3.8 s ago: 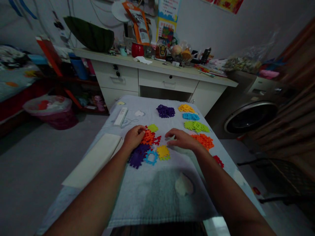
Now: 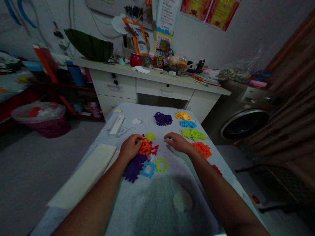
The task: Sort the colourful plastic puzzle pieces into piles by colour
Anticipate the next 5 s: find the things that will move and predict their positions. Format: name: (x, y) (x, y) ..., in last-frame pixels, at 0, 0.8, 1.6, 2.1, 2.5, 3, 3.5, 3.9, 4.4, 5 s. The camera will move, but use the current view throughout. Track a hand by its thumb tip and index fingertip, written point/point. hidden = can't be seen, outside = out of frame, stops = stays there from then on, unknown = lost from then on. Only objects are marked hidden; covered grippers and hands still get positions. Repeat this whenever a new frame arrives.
solid green puzzle piece: (150, 137) (149, 137) (162, 140) (177, 134) (201, 132) hidden hidden hidden hidden hidden
red triangular puzzle piece: (155, 150) (155, 150) (155, 150) (155, 150) (155, 150) (155, 150) (155, 150) (158, 149) (185, 152) (201, 170)
right hand: (167, 142)/(164, 139) (155, 140)/(151, 137) (161, 145)/(164, 139) (177, 138)/(177, 131) (201, 134)/(203, 133) (208, 134)/(204, 132) (157, 152)/(154, 144) (159, 153)/(159, 150) (190, 152)/(187, 154) (206, 163)/(203, 165)

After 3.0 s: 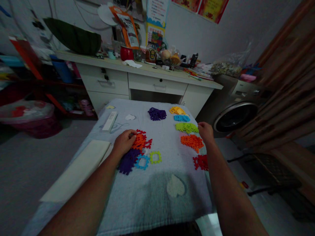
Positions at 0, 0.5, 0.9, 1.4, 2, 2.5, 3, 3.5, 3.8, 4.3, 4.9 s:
red triangular puzzle piece: (149, 144) (149, 144) (152, 143) (178, 144) (193, 160) stops
green square frame puzzle piece: (155, 157) (155, 157) (155, 157) (155, 157) (155, 157) (156, 158) (157, 151) (171, 133) (179, 126) hidden hidden
right hand: (200, 126)/(197, 125) (151, 145)/(148, 138) (153, 146)/(153, 143) (182, 144)/(180, 146) (197, 154)/(194, 155) (154, 166)/(152, 151) (154, 156)/(155, 147) (170, 138)/(170, 129) (179, 129)/(178, 123) (168, 133)/(166, 128) (143, 148)/(141, 140)

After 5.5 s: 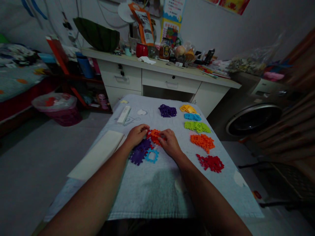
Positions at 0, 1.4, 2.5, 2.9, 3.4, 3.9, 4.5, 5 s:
orange lattice puzzle piece: (156, 136) (194, 137) hidden hidden hidden hidden hidden hidden
orange triangular puzzle piece: hidden (161, 143) (168, 139) (171, 138) (199, 139) hidden hidden hidden
solid red square puzzle piece: (150, 134) (150, 134) (150, 134) (150, 134) (150, 134) (150, 134) (156, 137) (173, 145)
right hand: (159, 138)/(158, 136) (196, 132)/(195, 129) (169, 136)/(170, 137) (173, 141)/(172, 136) (200, 139)/(200, 134) (171, 137)/(171, 132) (158, 143)/(156, 132) (175, 151)/(171, 141)

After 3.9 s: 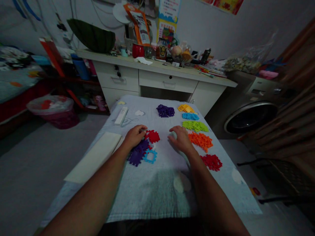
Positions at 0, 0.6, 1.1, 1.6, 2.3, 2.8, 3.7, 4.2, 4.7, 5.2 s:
solid red square puzzle piece: (153, 136) (154, 137) (171, 145) (198, 157) stops
red window-pattern puzzle piece: hidden hidden (154, 137) (154, 137) (153, 137) (156, 139) (196, 150) (214, 160) (212, 161) hidden
right hand: (170, 137)/(169, 132) (156, 143)/(154, 132) (173, 150)/(169, 141) (201, 165)/(195, 152) (160, 146)/(154, 134) (155, 145)/(155, 135) (199, 155)/(192, 144) (220, 168)/(211, 155) (211, 155)/(204, 152) unknown

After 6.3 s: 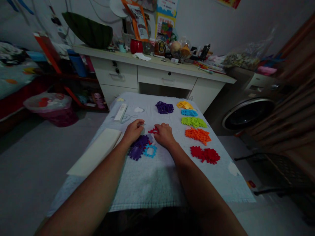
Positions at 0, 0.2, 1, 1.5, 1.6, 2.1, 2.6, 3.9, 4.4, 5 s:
red triangular puzzle piece: (154, 131) (164, 134) (199, 149) hidden hidden hidden hidden hidden hidden hidden
blue square frame puzzle piece: (150, 151) (150, 151) (150, 151) (150, 151) (151, 150) (158, 142) (161, 144) (185, 111) hidden hidden
solid purple square puzzle piece: (136, 152) (136, 152) (136, 152) (136, 152) (136, 152) (136, 152) (136, 152) hidden (136, 152) (148, 136)
left hand: (143, 127)/(145, 122) (144, 128)/(145, 123) (144, 128)/(145, 124) (143, 128)/(146, 124) (144, 128)/(146, 124) (144, 129)/(146, 125) (143, 128)/(146, 125) (145, 126)/(147, 126) (139, 122)/(141, 120) (139, 122)/(141, 120)
right hand: (155, 134)/(155, 126) (168, 137)/(166, 131) (200, 148)/(192, 147) (148, 160)/(149, 143) (147, 158)/(148, 143) (159, 138)/(158, 136) (160, 148)/(159, 139) (185, 111)/(184, 107) (138, 159)/(137, 135) (146, 139)/(148, 132)

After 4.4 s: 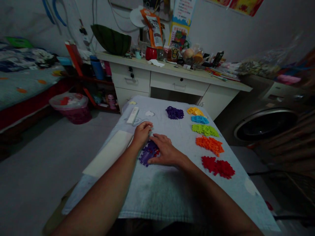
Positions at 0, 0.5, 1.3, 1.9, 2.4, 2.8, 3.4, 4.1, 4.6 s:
solid purple square puzzle piece: (146, 157) (159, 141) (172, 124) (179, 116) hidden hidden hidden hidden hidden
purple lattice puzzle piece: hidden (149, 148) (149, 148) (149, 148) (149, 148) (150, 147) (155, 132) (172, 117) hidden
solid purple puzzle piece: hidden hidden (157, 144) (157, 144) (157, 144) (157, 146) (159, 134) (161, 127) (161, 127)
left hand: (151, 127)/(152, 125) (151, 127)/(152, 124) (153, 128)/(154, 126) (154, 128)/(155, 127) (152, 127)/(153, 125) (144, 123)/(145, 121) stops
right hand: (148, 165)/(148, 139) (157, 145)/(159, 138) unknown

